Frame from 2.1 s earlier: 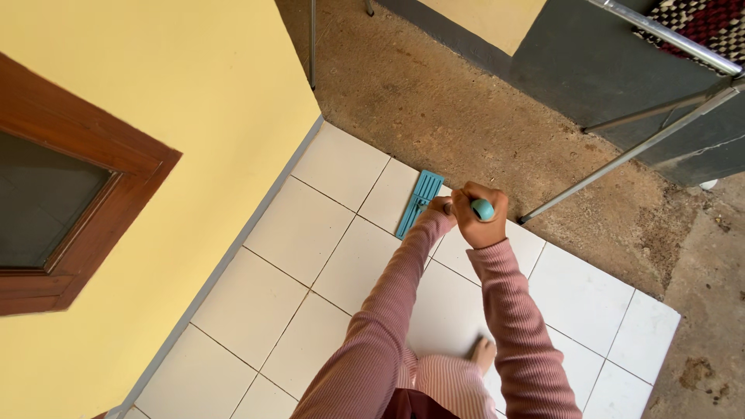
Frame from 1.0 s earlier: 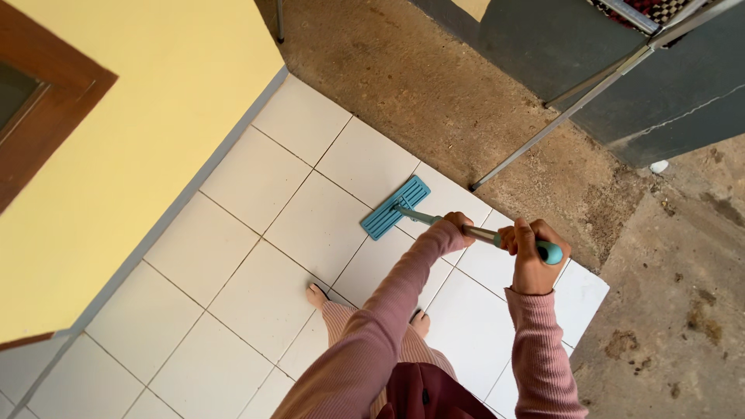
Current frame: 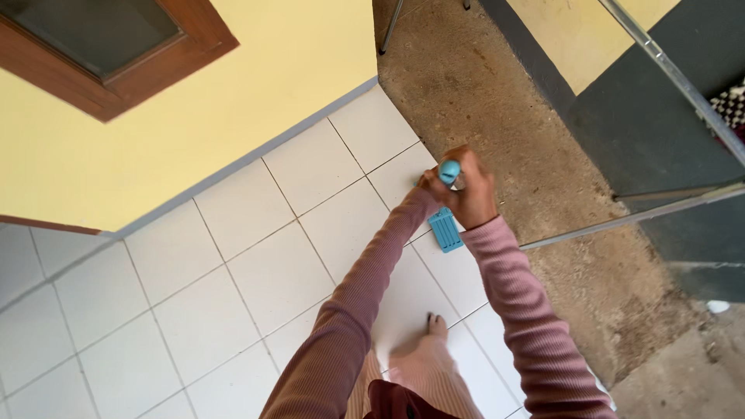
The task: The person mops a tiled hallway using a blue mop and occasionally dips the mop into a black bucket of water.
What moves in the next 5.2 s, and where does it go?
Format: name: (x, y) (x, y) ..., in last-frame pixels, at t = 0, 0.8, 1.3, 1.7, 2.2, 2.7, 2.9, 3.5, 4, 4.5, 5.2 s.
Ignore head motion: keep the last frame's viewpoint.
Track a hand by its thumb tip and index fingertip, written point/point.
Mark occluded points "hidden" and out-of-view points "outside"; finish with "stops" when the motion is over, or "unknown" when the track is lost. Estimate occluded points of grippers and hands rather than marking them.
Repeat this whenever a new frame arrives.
blue flat mop: (443, 209) (380, 197) (311, 202) (267, 209) (274, 217) (332, 210) (340, 210) (325, 224) (273, 262) (276, 254) (233, 273)
left hand: (465, 187)/(462, 191) (382, 167)/(383, 176) (335, 172)/(332, 179) (299, 182)/(293, 180) (309, 196)/(310, 206) (377, 186)/(378, 194) (388, 187)/(387, 196) (374, 202)/(372, 208) (294, 240)/(287, 241) (303, 233)/(303, 235) (250, 253)/(256, 257)
right hand: (430, 180)/(446, 171) (344, 171)/(349, 174) (267, 172)/(272, 175) (224, 175)/(230, 178) (274, 173)/(279, 176) (379, 156)/(388, 159) (397, 159)/(404, 159) (380, 173)/(387, 175) (220, 268)/(236, 262) (252, 255)/(256, 245) (181, 266)/(200, 257)

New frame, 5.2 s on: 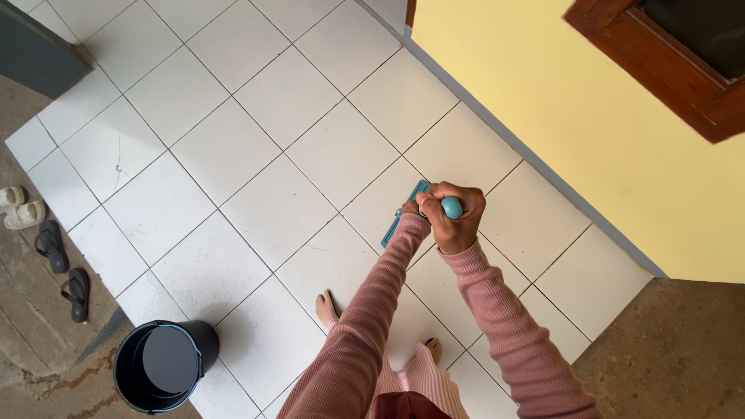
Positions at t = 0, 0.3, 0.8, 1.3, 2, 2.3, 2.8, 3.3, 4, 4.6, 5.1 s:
blue flat mop: (417, 208) (396, 176) (342, 155) (309, 143) (320, 149) (309, 140) (301, 139) (279, 131) (212, 72) (146, 18) (139, 10)
left hand: (436, 199)/(432, 204) (415, 176)/(414, 186) (372, 166)/(369, 166) (347, 162)/(345, 154) (348, 151)/(357, 154) (336, 145)/(346, 149) (339, 147)/(339, 144) (325, 153)/(327, 159) (257, 102)/(265, 110) (216, 45)/(215, 51) (201, 34)/(200, 43)
right hand: (424, 194)/(437, 211) (373, 154)/(389, 170) (306, 116)/(318, 129) (261, 103)/(273, 117) (273, 118)/(285, 131) (252, 118)/(270, 132) (262, 115)/(273, 129) (202, 101)/(212, 108) (98, 15)/(114, 24) outside outside

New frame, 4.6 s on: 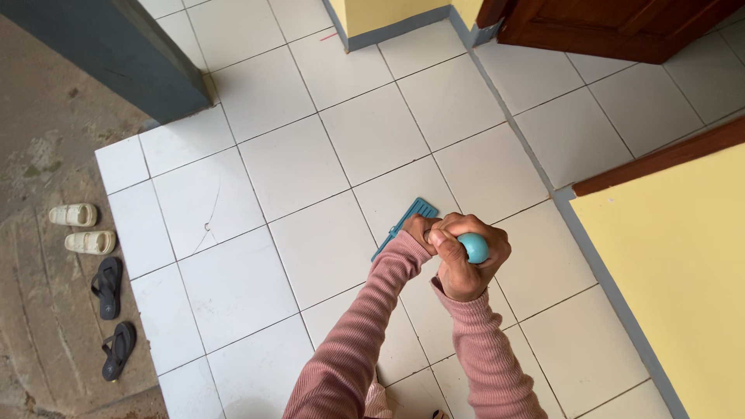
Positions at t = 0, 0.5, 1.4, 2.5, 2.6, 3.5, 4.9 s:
blue flat mop: (426, 234) (429, 231) (524, 352) (439, 202) (428, 189) (440, 226) (419, 175)
left hand: (453, 240)/(442, 238) (448, 231)/(439, 236) (538, 358)/(542, 353) (451, 206)/(445, 203) (446, 200)/(438, 195) (427, 224)/(432, 214) (421, 199)/(413, 199)
right hand: (439, 231)/(446, 243) (463, 243)/(468, 257) outside (463, 189)/(468, 200) (447, 177)/(452, 186) (474, 253)/(470, 248) (440, 236)/(450, 240)

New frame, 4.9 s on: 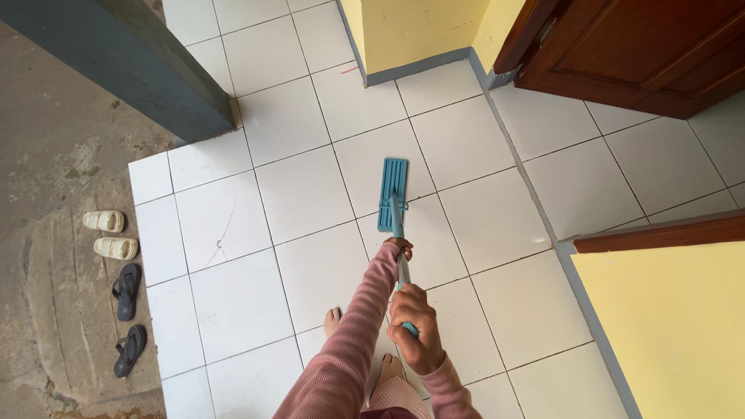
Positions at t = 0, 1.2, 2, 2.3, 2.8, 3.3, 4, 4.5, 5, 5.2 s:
blue flat mop: (399, 239) (355, 179) (351, 253) (353, 254) (352, 249) (337, 217) (306, 184) (305, 203) (316, 254) (317, 265)
left hand: (408, 248)/(401, 247) (375, 186)/(366, 183) (367, 279)/(377, 256) (373, 253)/(371, 259) (374, 257)/(375, 266) (361, 225)/(361, 234) (319, 190)/(315, 188) (320, 211)/(312, 207) (332, 275)/(326, 273) (334, 271)/(329, 268)
right hand: (395, 327)/(403, 333) (349, 209)/(352, 218) (375, 311)/(374, 276) (360, 324)/(376, 281) (351, 281)/(353, 284) (330, 242)/(332, 243) (299, 207)/(301, 198) (303, 237)/(307, 229) (325, 293)/(324, 288) (324, 295)/(322, 300)

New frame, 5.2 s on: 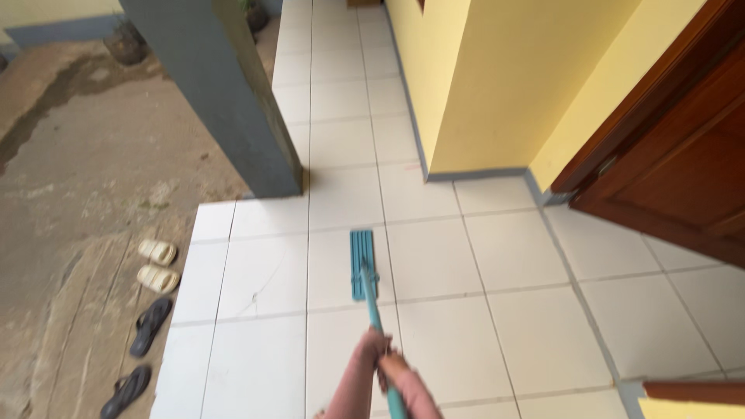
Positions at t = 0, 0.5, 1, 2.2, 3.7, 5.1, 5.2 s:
blue flat mop: (376, 324) (360, 272) (329, 226) (318, 345) (251, 292) (211, 265) (208, 259)
left hand: (391, 334)/(385, 331) (374, 284)/(366, 285) (342, 239)/(335, 239) (339, 360)/(327, 350) (276, 309)/(261, 296) (231, 279)/(225, 275) (225, 269)/(219, 265)
right hand: (379, 358)/(376, 363) (359, 299)/(357, 298) (323, 247)/(322, 247) (320, 389)/(320, 397) (241, 321)/(243, 322) (196, 289)/(202, 292) (197, 283)/(202, 285)

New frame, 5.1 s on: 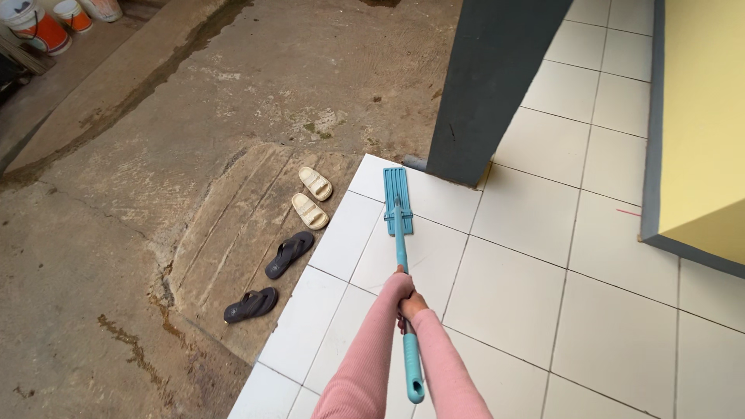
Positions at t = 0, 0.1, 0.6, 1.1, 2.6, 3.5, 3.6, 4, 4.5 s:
blue flat mop: (403, 265) (401, 257) (402, 262) (440, 355) (397, 256) (396, 386) (397, 408) outside outside
left hand: (409, 283)/(399, 271) (405, 270)/(397, 258) (404, 288)/(399, 270) (444, 364)/(441, 385) (409, 270)/(396, 259) (416, 394)/(411, 399) outside/(406, 412) outside outside
right hand: (396, 297)/(396, 298) (397, 288)/(396, 288) (399, 300)/(398, 297) (454, 412)/(445, 411) (401, 288)/(403, 295) outside outside outside outside

